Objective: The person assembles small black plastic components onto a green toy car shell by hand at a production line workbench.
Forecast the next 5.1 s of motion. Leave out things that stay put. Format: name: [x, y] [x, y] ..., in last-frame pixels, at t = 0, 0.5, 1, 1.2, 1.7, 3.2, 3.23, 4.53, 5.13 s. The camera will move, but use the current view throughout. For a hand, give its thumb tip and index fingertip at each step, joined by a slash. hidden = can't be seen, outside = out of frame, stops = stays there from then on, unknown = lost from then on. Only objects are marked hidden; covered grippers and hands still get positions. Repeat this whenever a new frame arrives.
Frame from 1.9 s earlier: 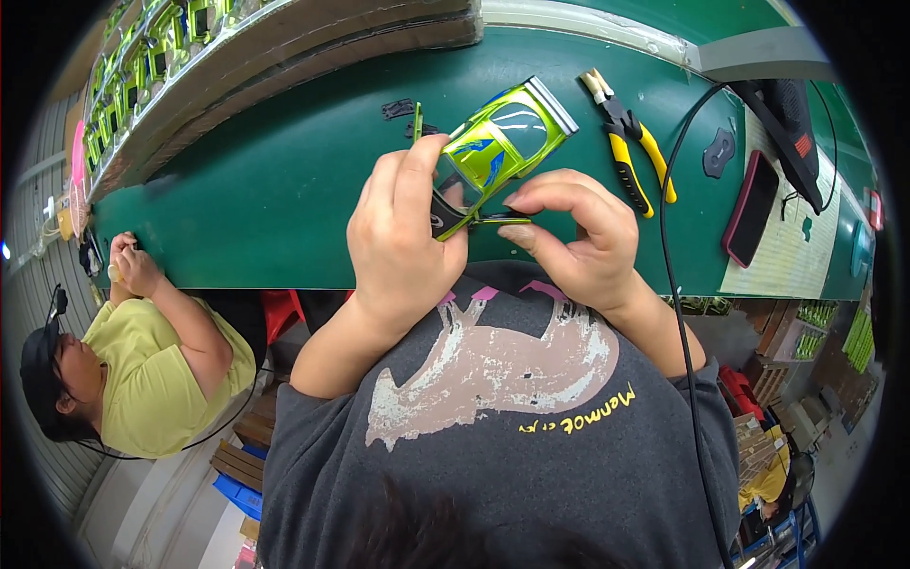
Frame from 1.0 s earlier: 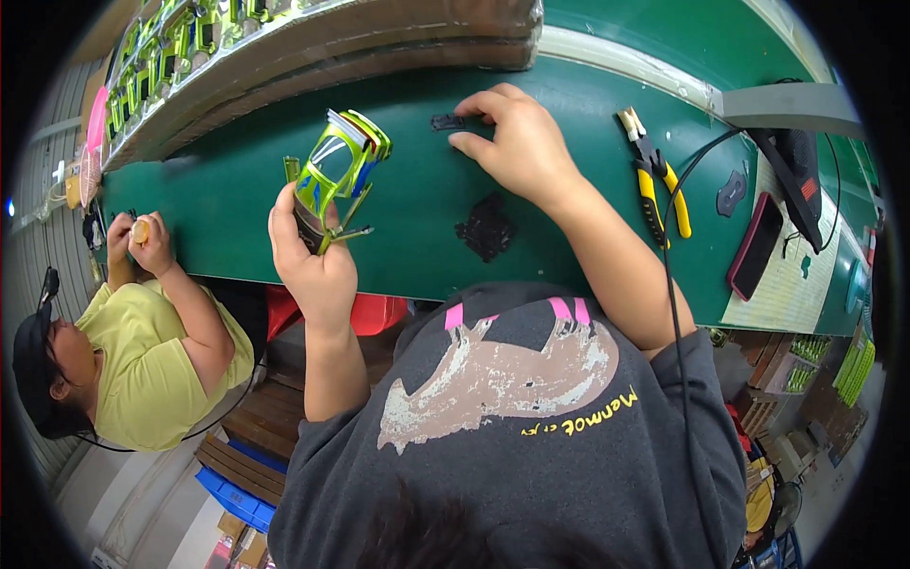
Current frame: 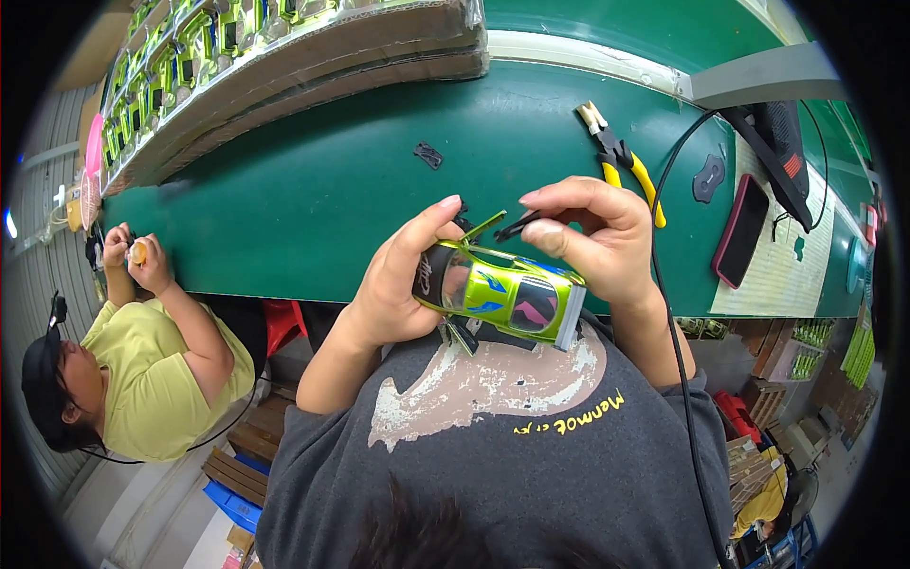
green toy car shell: [498, 294] [500, 294] [500, 294] [505, 303] [519, 322] [504, 298] [508, 307] [518, 324] [496, 251]
small black plastic door panel: [518, 225] [492, 238] [488, 238] [504, 234] [499, 259] [499, 228] [505, 237] hidden hidden
left hand: [466, 274]/[445, 199] [470, 282]/[454, 192] [473, 282]/[459, 194] [474, 288]/[490, 241] [466, 312]/[493, 275] [466, 269]/[473, 216] [470, 282]/[478, 223] [475, 308]/[521, 214] [453, 253]/[477, 153]
right hand: [526, 234]/[524, 210] [505, 249]/[508, 231] [503, 249]/[512, 233] [505, 245]/[523, 227] [514, 259]/[513, 244] [540, 238]/[534, 196] [539, 249]/[532, 202] [521, 274]/[518, 257] [491, 325]/[488, 173]

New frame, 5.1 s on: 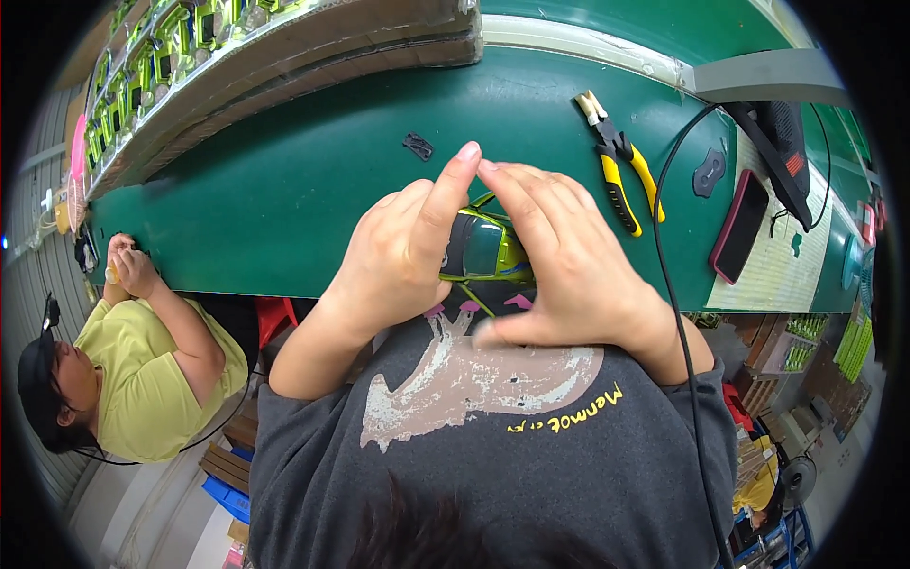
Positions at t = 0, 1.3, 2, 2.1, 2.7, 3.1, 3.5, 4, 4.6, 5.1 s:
green toy car shell: [491, 248] outside hidden hidden hidden hidden hidden hidden hidden hidden
green toy car shell: hidden hidden outside [389, 118] [471, 244] [492, 287] [449, 179] [387, 139] [375, 158] [449, 159]
left hand: [445, 248]/[470, 146] outside [286, 28]/[268, 57] [373, 147]/[372, 146] [394, 231]/[445, 175] [437, 262]/[508, 200] [389, 206]/[404, 158] [353, 185]/[335, 144] [355, 203]/[332, 163] [406, 204]/[398, 149]
right hand: [485, 323]/[483, 167] [508, 252]/[513, 162] [486, 200]/[495, 138] [460, 186]/[469, 121] [500, 227]/[477, 200] [517, 242]/[502, 232] [489, 233]/[483, 212] [470, 213]/[439, 195] [481, 208]/[484, 200] [477, 202]/[463, 193]

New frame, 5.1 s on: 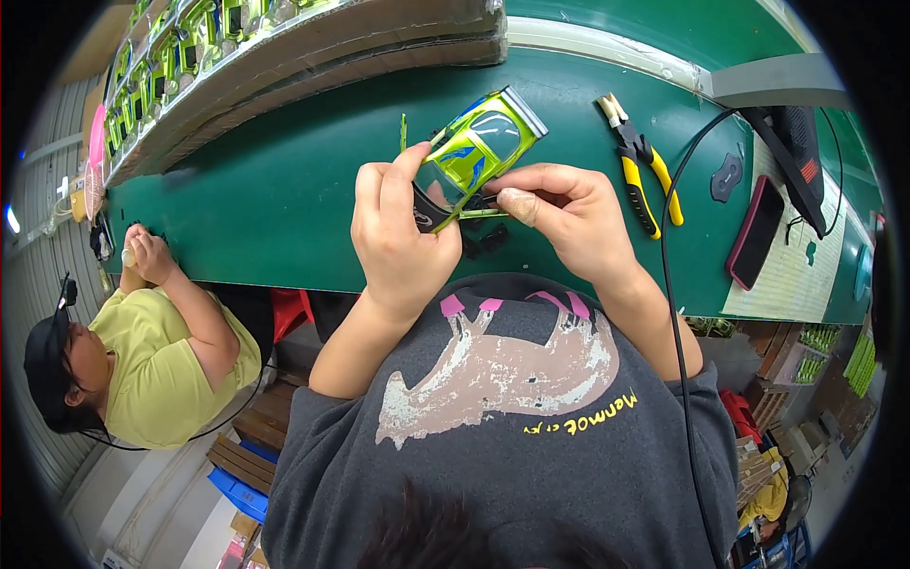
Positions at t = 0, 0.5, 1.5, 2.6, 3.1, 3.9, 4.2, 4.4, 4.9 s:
green toy car shell: [472, 156] [478, 160] [492, 165] [506, 164] [499, 172] [497, 171] [455, 155] [454, 157] [466, 171]
small black plastic door panel: [483, 203] [483, 208] [485, 225] [513, 234] [511, 238] [497, 240] [498, 174] [503, 180] [472, 232]
left hand: [429, 200]/[422, 144] [434, 192]/[432, 146] [458, 221]/[459, 153] [479, 240]/[492, 221] [454, 223]/[446, 156] [451, 212]/[445, 154] [445, 185]/[474, 171] [445, 189]/[481, 175] [413, 206]/[416, 151]
right hand: [499, 199]/[486, 190] [497, 203]/[490, 188] [500, 234]/[497, 217] [511, 247]/[524, 234] [502, 249]/[517, 227] [504, 253]/[519, 235] [535, 238]/[548, 197] [538, 215]/[543, 196] [498, 253]/[506, 220]

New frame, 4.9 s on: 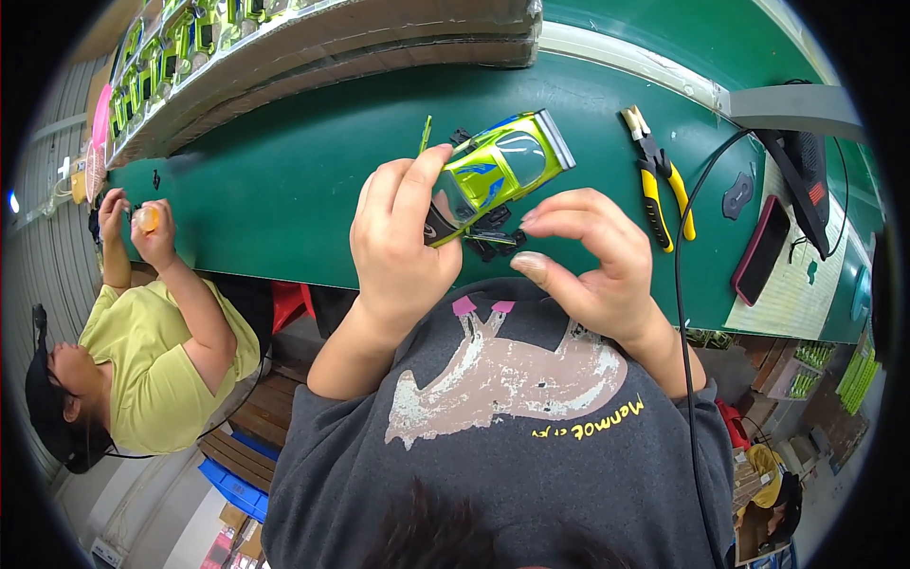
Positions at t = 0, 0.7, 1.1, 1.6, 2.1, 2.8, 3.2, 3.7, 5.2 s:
green toy car shell: [491, 174] [464, 178] [339, 162] [397, 176] [443, 198] [524, 292] [534, 315] [538, 320] [517, 239]
small black plastic door panel: [493, 236] [455, 238] [367, 212] [393, 246] [416, 265] [487, 334] [492, 361] [491, 365] hidden
small black plastic door panel: [461, 137] [465, 141] [468, 143] [508, 146] [533, 182] [524, 223] [525, 242] [524, 247] hidden
left hand: [433, 206]/[442, 149] [410, 216]/[411, 162] [334, 198]/[296, 167] [394, 208]/[366, 167] [431, 227]/[406, 161] [481, 285]/[512, 216] [478, 298]/[509, 263] [477, 316]/[506, 275] [478, 282]/[499, 219]
right hand: [520, 259]/[531, 227] [473, 248]/[473, 233] [470, 153]/[485, 138] [512, 151]/[507, 142] [543, 187]/[534, 172] [524, 240]/[537, 221] [530, 249]/[532, 225] [536, 259]/[532, 237] [563, 227]/[554, 202]

